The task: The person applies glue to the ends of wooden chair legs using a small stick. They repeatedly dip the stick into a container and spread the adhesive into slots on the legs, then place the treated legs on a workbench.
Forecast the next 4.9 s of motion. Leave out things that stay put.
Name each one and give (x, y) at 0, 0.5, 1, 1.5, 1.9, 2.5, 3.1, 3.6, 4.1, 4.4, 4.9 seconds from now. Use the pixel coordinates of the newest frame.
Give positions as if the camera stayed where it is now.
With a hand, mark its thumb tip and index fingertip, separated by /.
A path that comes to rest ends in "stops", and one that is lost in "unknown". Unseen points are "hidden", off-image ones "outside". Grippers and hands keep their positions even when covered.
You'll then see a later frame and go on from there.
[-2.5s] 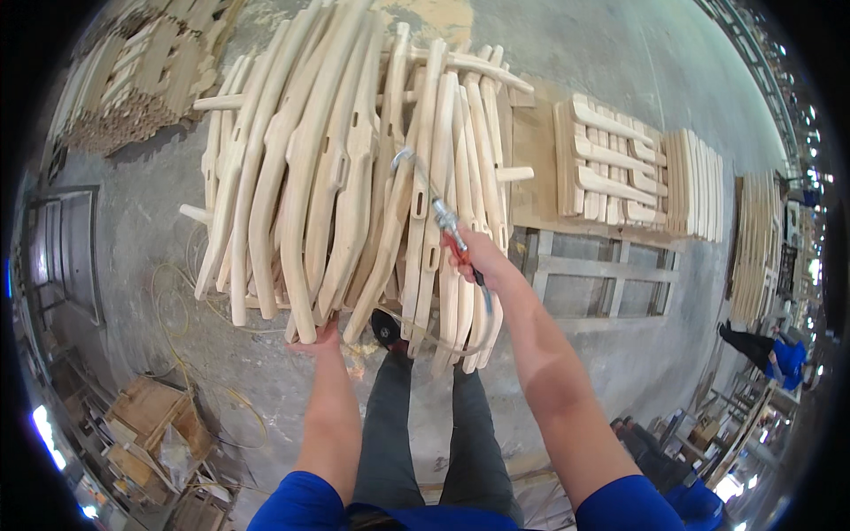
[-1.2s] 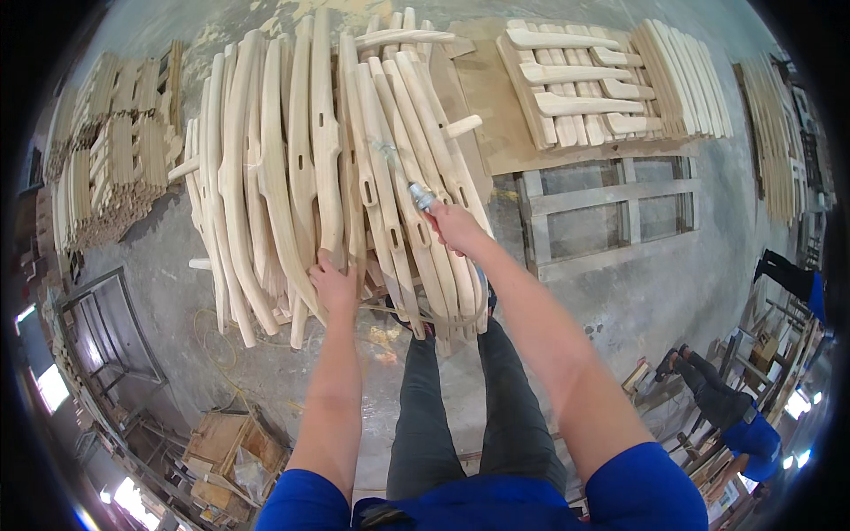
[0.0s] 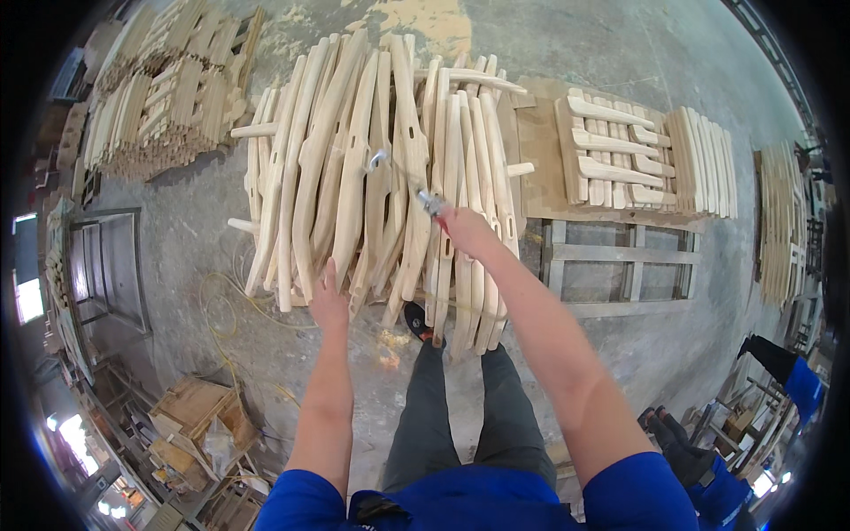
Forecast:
air blow gun with red handle: (429, 203) (433, 209) (471, 233) (313, 196) (316, 201) (316, 201) (316, 201) (316, 201) (316, 201) hidden hidden
curved wooden chair leg: (355, 159) (372, 160) (379, 158) (379, 158) (379, 158) (379, 158) (379, 158) (379, 158) (379, 158) (379, 158) hidden
bundle of slotted wooden chair legs: (471, 192) (471, 192) (471, 192) (471, 192) (471, 192) (476, 228) (477, 226) (500, 236) (498, 234) (502, 239) (486, 233)
curved slotted wooden chair leg: (441, 201) (441, 201) (441, 201) (441, 201) (441, 201) (422, 202) (430, 194) (448, 207) (454, 206) hidden hidden
left hand: (337, 294)/(332, 258) (373, 294)/(362, 263) (413, 310)/(404, 299) (337, 238)/(336, 244) (413, 272)/(408, 257) (421, 259)/(422, 261) (424, 238)/(439, 247) (454, 256)/(464, 258) (456, 247)/(445, 247) (523, 216)/(525, 206) (526, 226)/(514, 213)
right hand: (446, 207)/(450, 229) (447, 208)/(450, 236) (477, 233)/(472, 254) (394, 227)/(383, 231) (505, 305)/(508, 304) (520, 235)/(503, 239) (512, 210)/(484, 217) (535, 209)/(505, 215) (525, 210)/(501, 215) (522, 212)/(514, 218) (433, 261)/(431, 251)

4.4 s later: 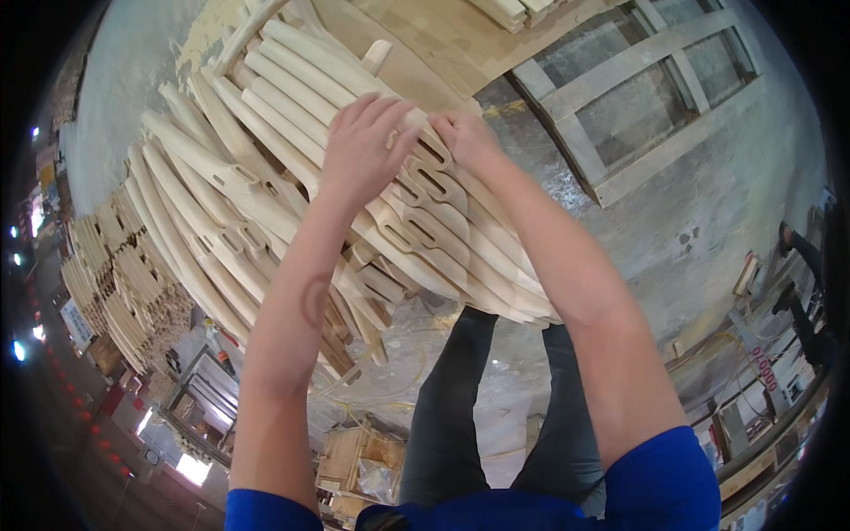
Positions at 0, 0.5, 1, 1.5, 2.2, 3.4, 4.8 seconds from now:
bundle of slotted wooden chair legs: (418, 192) (400, 196) (411, 188) (491, 258) (622, 451) hidden (746, 475)
curved slotted wooden chair leg: hidden hidden hidden (433, 328) (514, 520) outside (718, 527)
left hand: (410, 138)/(404, 118) (452, 130)/(425, 123) (458, 148)/(441, 130) (565, 230)/(511, 191) (693, 476)/(671, 430) unknown
right hand: (426, 119)/(433, 129) (364, 287)/(357, 272) (358, 216)/(353, 210) (477, 300)/(445, 266) (545, 501)/(558, 457) unknown

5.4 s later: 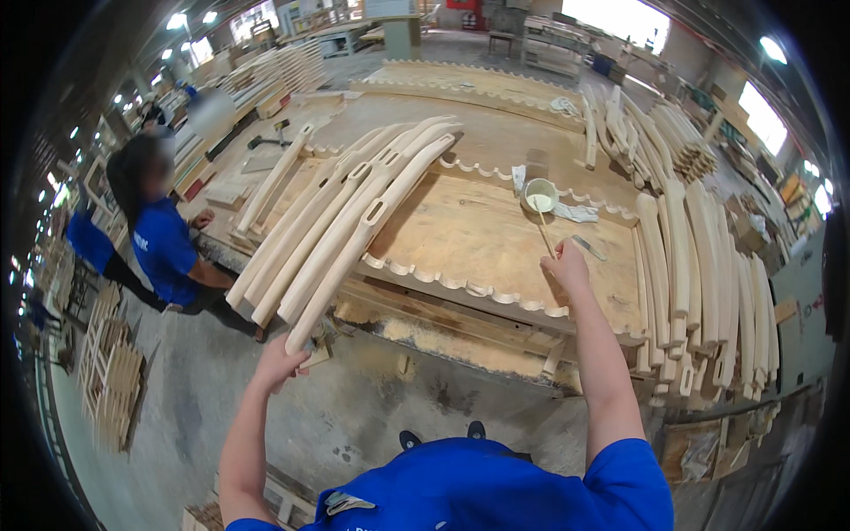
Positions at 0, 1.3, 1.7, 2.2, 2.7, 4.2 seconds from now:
curved slotted wooden chair leg: (372, 215) (442, 223) (442, 225) (448, 220) (435, 222) (443, 222)
thin wooden glue stick: (545, 232) (560, 209) (563, 211) (566, 231) (557, 229) (480, 211)
left hand: (306, 357)/(300, 346) (388, 390)/(376, 372) (393, 391)/(379, 373) (401, 391)/(387, 371) stops
right hand: (545, 259)/(559, 251) (576, 218)/(576, 218) (579, 233)/(582, 236) (579, 229)/(581, 228) (570, 234)/(571, 236) (503, 229)/(509, 232)

